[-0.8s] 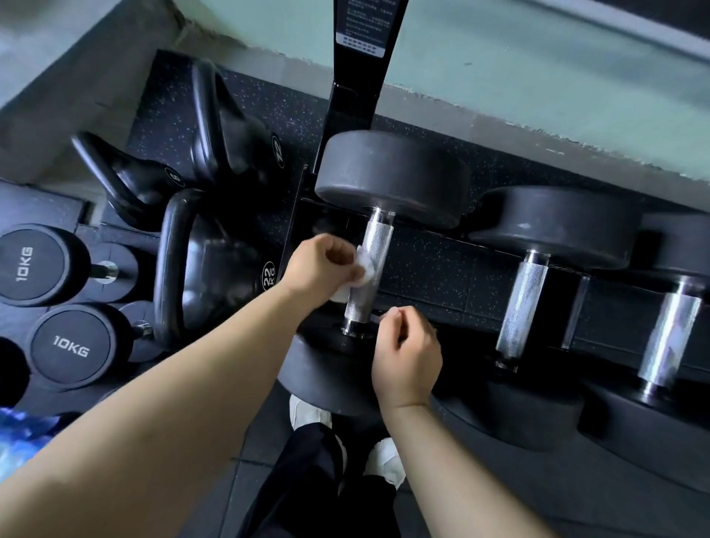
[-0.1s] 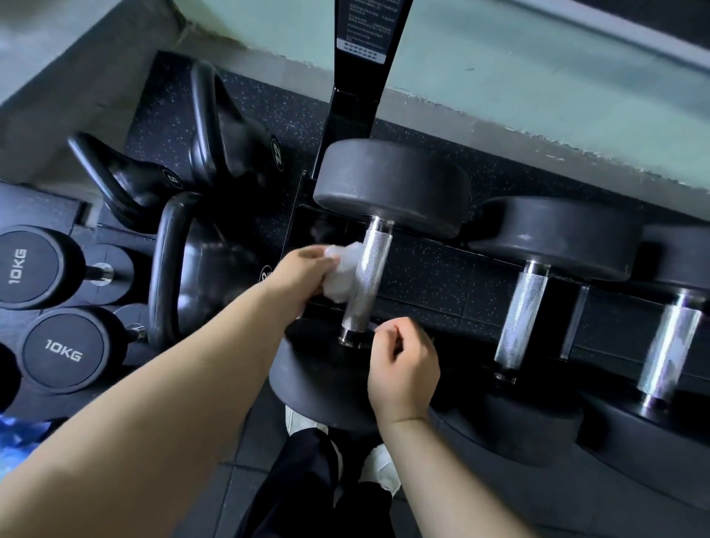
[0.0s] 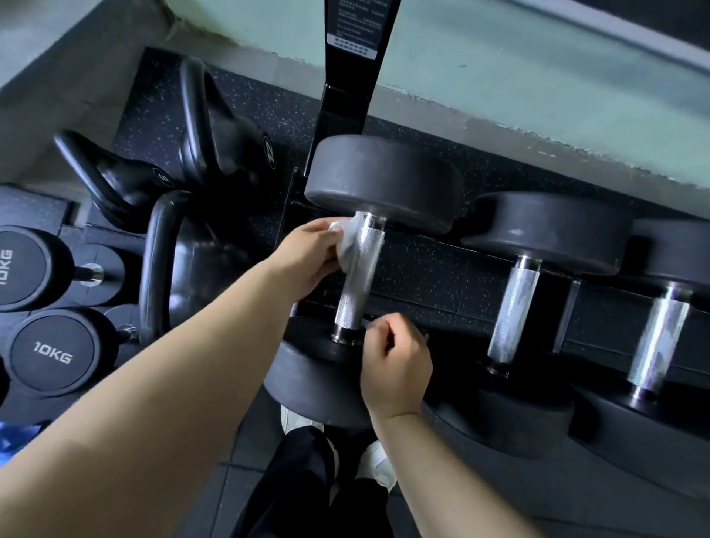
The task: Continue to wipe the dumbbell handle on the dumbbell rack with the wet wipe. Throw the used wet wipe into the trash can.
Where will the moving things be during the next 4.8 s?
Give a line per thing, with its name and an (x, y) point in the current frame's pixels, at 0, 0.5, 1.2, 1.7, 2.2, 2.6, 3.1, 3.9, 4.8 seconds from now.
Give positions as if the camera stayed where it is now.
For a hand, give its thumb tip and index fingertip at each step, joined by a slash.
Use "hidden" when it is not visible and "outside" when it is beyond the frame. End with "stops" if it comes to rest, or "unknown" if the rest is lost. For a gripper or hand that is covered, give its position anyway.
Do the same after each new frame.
white wet wipe: (347, 241) (349, 258) (307, 287) (508, 463) hidden hidden hidden outside outside
left hand: (337, 233)/(359, 227) (341, 253)/(360, 253) (285, 266)/(306, 262) (430, 393)/(509, 416) unknown
right hand: (382, 323)/(368, 333) (384, 325)/(368, 330) (380, 324)/(367, 323) (483, 518)/outside unknown

